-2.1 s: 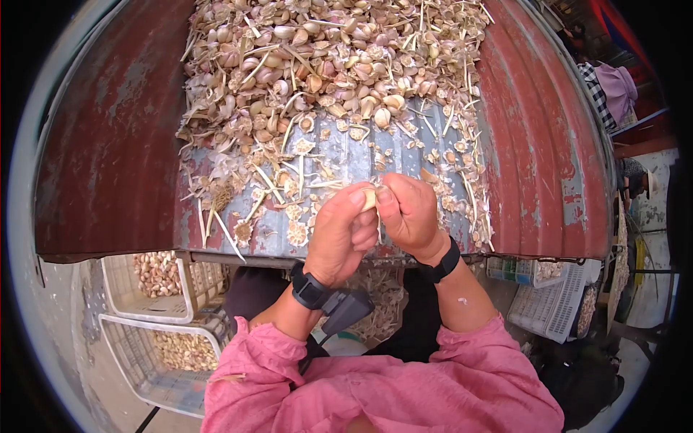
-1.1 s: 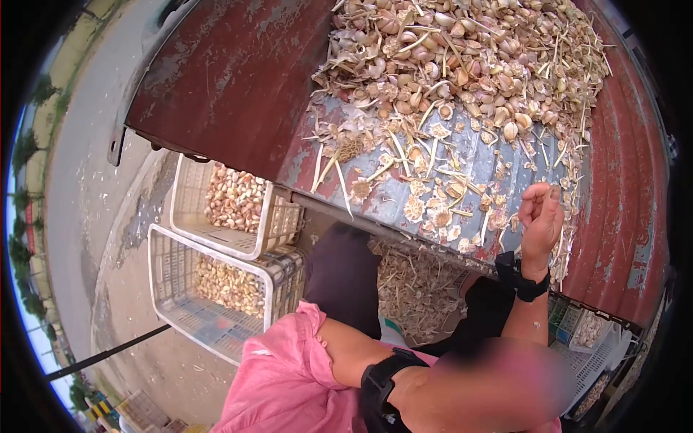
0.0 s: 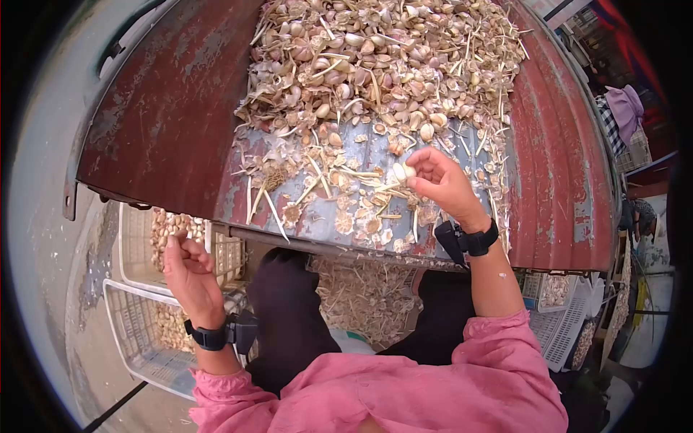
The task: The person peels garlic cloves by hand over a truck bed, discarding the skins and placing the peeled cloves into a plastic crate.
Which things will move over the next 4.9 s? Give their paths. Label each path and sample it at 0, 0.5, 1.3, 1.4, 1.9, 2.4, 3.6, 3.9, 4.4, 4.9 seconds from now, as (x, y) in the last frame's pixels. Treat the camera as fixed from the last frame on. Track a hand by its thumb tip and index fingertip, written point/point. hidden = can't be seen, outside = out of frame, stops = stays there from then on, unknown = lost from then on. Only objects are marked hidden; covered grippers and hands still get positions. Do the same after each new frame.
white garlic clove: (402, 172) (443, 206) (418, 201) (416, 211) (376, 198) (375, 191) (388, 204) (392, 207) (369, 199) (383, 201)
slender cream garlic clove: hidden hidden hidden hidden hidden hidden hidden hidden (387, 143) (422, 192)
left hand: (168, 242)/(184, 228) (432, 199)/(432, 207) (412, 196)/(423, 193) (410, 192)/(424, 193) (369, 180)/(374, 170) (400, 176)/(397, 179) (406, 176)/(413, 184) (384, 177)/(393, 180) (358, 172)/(365, 176) (419, 190)/(424, 191)
right hand: (411, 182)/(409, 166) (443, 216)/(443, 200) (473, 186)/(454, 170) (465, 192)/(446, 175) (438, 173)/(434, 164) (402, 188)/(398, 177) (428, 191)/(419, 178) (433, 157)/(426, 154) (395, 138)/(379, 137) (432, 189)/(433, 190)

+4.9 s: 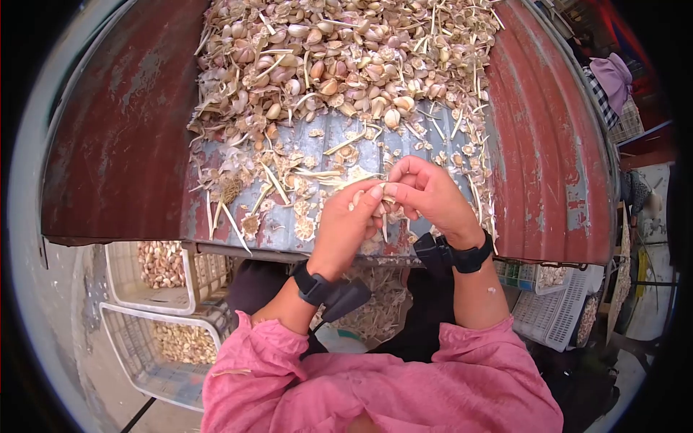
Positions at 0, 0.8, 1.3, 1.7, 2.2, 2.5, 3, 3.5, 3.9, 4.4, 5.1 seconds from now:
white garlic clove: (336, 205) (360, 205) hidden hidden hidden hidden hidden hidden hidden hidden hidden
slender cream garlic clove: (380, 191) (366, 187) (342, 189) (378, 206) (363, 198) (360, 207) (365, 209) (350, 202) hidden hidden hidden
plump cream garlic clove: (392, 118) (392, 118) (378, 174) (395, 205) (373, 188) (371, 193) (367, 189) (352, 184) (355, 196) hidden hidden
orange-brown garlic clove: hidden hidden hidden (398, 129) (398, 129) (398, 129) (398, 129) (386, 135) (390, 184) (396, 197) hidden
left hand: (376, 190)/(385, 188) (351, 180)/(365, 172) (358, 176)/(363, 174) (399, 203)/(399, 201) (381, 186)/(387, 184) (379, 195)/(374, 185) (351, 179)/(364, 170) (333, 173)/(344, 169) (376, 183)/(390, 180) (388, 191)/(397, 189) (128, 271)/(148, 267)
right hand: (390, 186)/(392, 187) (418, 163)/(420, 154) (374, 188)/(372, 163) (404, 188)/(398, 193) (401, 175)/(397, 205) (400, 184)/(399, 204) (429, 147)/(421, 145) (390, 140)/(388, 134) (394, 190)/(394, 176) (401, 200)/(413, 198) (458, 171)/(456, 165)

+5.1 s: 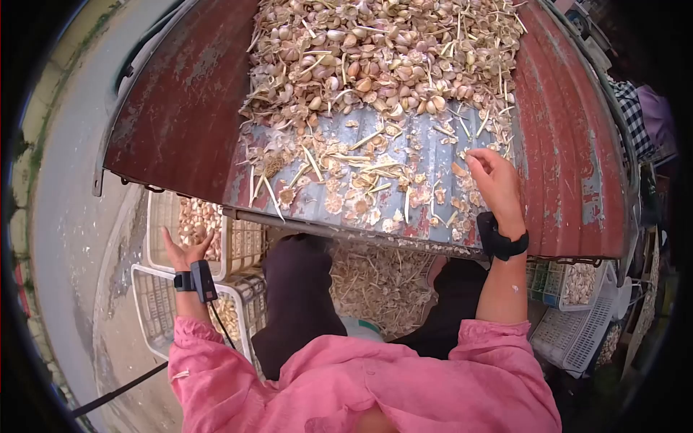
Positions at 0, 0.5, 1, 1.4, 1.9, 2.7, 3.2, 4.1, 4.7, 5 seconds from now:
garlic clove with root base: hidden hidden hidden (415, 161) (419, 160) (398, 161) (382, 168) (382, 170) (390, 174) (387, 157)
pinkish-white garlic clove: hidden hidden hidden hidden hidden hidden hidden hidden (429, 122) (412, 139)
left hand: (169, 227)/(188, 228) (321, 158)/(338, 154) (372, 155)/(381, 150) (391, 153)/(403, 152) (418, 169)/(415, 144) (400, 158)/(405, 154) (377, 151)/(386, 151) (374, 151)/(388, 150) (388, 149)/(397, 151) (404, 145)/(405, 149)
right hand: (474, 160)/(474, 156) (402, 116)/(399, 110) (434, 149)/(429, 139) (423, 172)/(414, 156) (428, 167)/(430, 147) (477, 148)/(476, 142) (414, 131)/(405, 108) (421, 146)/(424, 140) (431, 127)/(431, 118) (417, 148)/(415, 132)

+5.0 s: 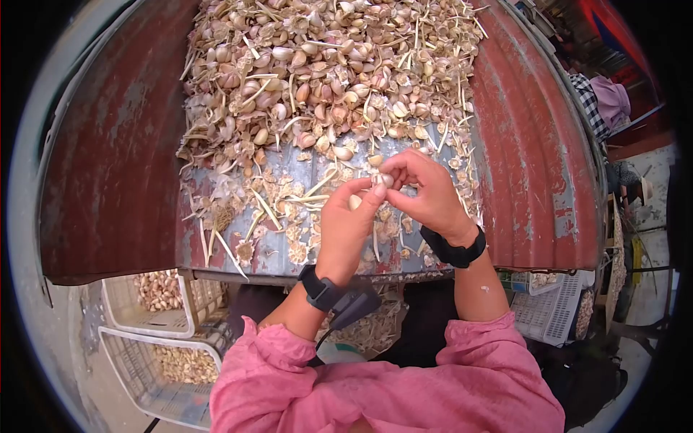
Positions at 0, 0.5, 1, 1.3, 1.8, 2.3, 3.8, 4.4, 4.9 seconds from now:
garlic clove with root base: (355, 201) (354, 205) (353, 209) (360, 210) (373, 212) (380, 218) hidden hidden hidden
pinkish-white garlic clove: (382, 180) (410, 213) (359, 195) (368, 199) (385, 207) hidden hidden hidden hidden
tan garlic clove: hidden hidden (422, 133) (411, 137) (404, 200) (405, 209) hidden hidden hidden
papery white garlic clove: hidden hidden hidden hidden hidden hidden (397, 119) (400, 190) (385, 188)
handful of peeled garlic cloves: hidden hidden hidden hidden hidden hidden hidden (375, 197) (381, 211)
left hand: (375, 188)/(373, 189) (410, 220)/(414, 216) (352, 184)/(356, 177) (355, 179)/(360, 176) (407, 209)/(401, 197) (405, 214)/(407, 205) (364, 178)/(367, 175) (390, 187)/(397, 192) (370, 185)/(385, 193)
right hand: (388, 190)/(386, 172) (429, 218)/(422, 201) (426, 134)/(424, 127) (412, 142)/(407, 136) (417, 203)/(403, 189) (434, 215)/(420, 206) (400, 121)/(396, 122) (415, 179)/(405, 187) (425, 168)/(415, 181)

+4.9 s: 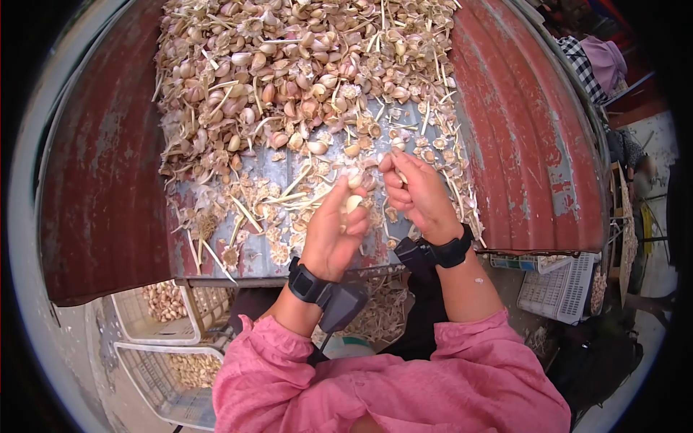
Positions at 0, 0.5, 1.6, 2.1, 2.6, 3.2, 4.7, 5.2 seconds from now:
handful of peeled garlic cloves: (353, 204) (350, 215) (213, 316) (159, 394) hidden hidden hidden hidden
left hand: (338, 178)/(356, 185) (343, 185)/(363, 178) (190, 299)/(202, 296) (154, 395)/(159, 392) (303, 248)/(333, 242) (350, 188)/(367, 194) (390, 209)/(390, 199) (349, 189)/(363, 188)
right hand: (396, 153)/(387, 169) (344, 197)/(350, 187) (404, 167)/(404, 162) (373, 184)/(370, 173) (351, 242)/(359, 226) (421, 154)/(418, 149) (391, 203)/(391, 190) (413, 148)/(410, 134)

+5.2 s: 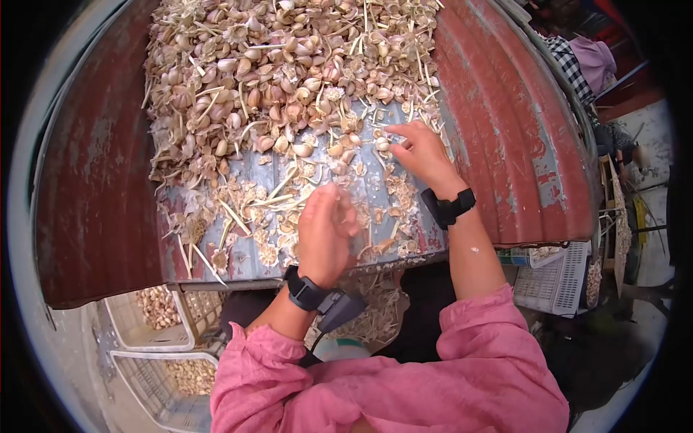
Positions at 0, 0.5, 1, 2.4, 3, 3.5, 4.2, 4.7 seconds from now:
small tan garlic clove: (382, 145) (350, 180) (361, 196) (363, 214) (331, 213) hidden hidden hidden
small white garlic clove: hidden hidden hidden hidden (326, 224) (333, 184) (365, 178) (362, 181)
left hand: (332, 189)/(346, 187) (346, 188)/(349, 175) (349, 188)/(367, 184) (358, 211)/(366, 200) (320, 198)/(342, 193) (326, 188)/(328, 185) (331, 185)/(347, 182) (325, 182)/(340, 181)
right hand: (396, 147)/(393, 133) (359, 186)/(348, 167) (400, 167)/(389, 155) (495, 400)/(472, 396) (346, 223)/(337, 197) (336, 197)/(325, 178) (373, 181)/(353, 173) (371, 182)/(357, 178)

